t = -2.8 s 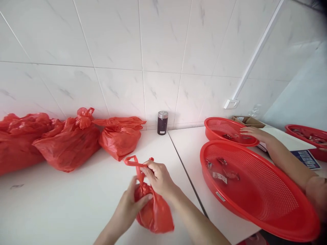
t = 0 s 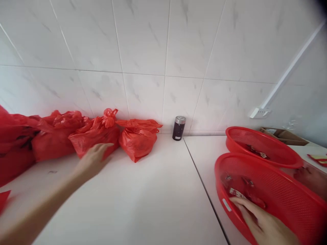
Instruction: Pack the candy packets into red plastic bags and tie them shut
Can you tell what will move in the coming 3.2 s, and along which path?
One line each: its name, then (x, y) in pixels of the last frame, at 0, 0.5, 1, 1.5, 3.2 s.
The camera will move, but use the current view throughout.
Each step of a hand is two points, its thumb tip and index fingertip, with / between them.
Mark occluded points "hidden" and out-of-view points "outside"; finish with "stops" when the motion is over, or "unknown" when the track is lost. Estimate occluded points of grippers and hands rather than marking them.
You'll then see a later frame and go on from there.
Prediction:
red plastic bag: (140, 125) (140, 125) (155, 113) (157, 165) (144, 202)
left hand: (111, 154)/(110, 146) (141, 156)/(143, 148) (130, 144)/(136, 139) (138, 167)/(140, 171) (121, 186)/(116, 176)

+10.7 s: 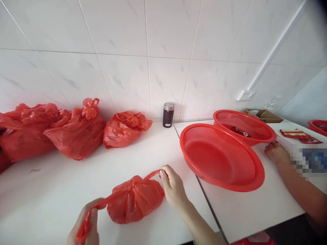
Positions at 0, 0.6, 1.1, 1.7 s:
red plastic bag: (134, 199) (139, 197) (141, 195) (135, 196)
left hand: (95, 209)/(101, 204) (118, 188)/(123, 188) (120, 187)/(126, 186) (95, 187)/(93, 181)
right hand: (164, 173)/(159, 179) (156, 169)/(154, 173) (158, 170)/(157, 175) (161, 169)/(158, 170)

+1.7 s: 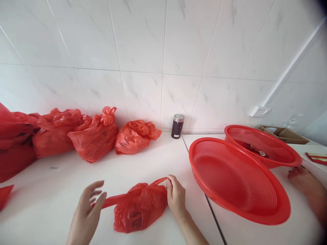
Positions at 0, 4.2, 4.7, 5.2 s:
red plastic basket: (262, 146) (264, 128) (224, 160) (200, 187)
left hand: (105, 191)/(103, 185) (182, 160)/(178, 160) unknown
right hand: (169, 180)/(165, 181) (278, 163)/(282, 162) (298, 215)/(294, 209) (231, 219)/(232, 218)

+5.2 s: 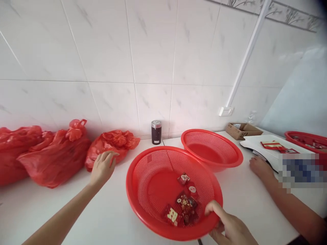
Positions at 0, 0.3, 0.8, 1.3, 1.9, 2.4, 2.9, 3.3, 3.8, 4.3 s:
red plastic bag: (121, 140) (121, 140) (118, 142) (117, 136) (107, 225) outside outside outside outside outside
red plastic basket: (174, 192) (169, 176) stops
left hand: (118, 159)/(118, 154) (112, 162)/(111, 154) (103, 171)/(108, 163) (104, 160)/(104, 151) (73, 229)/(85, 215) outside unknown
right hand: (200, 219)/(202, 217) (185, 217)/(177, 196) (114, 155)/(113, 151) (128, 126)/(125, 121) (147, 182)/(145, 173) outside outside outside outside/(122, 241) outside/(128, 231)

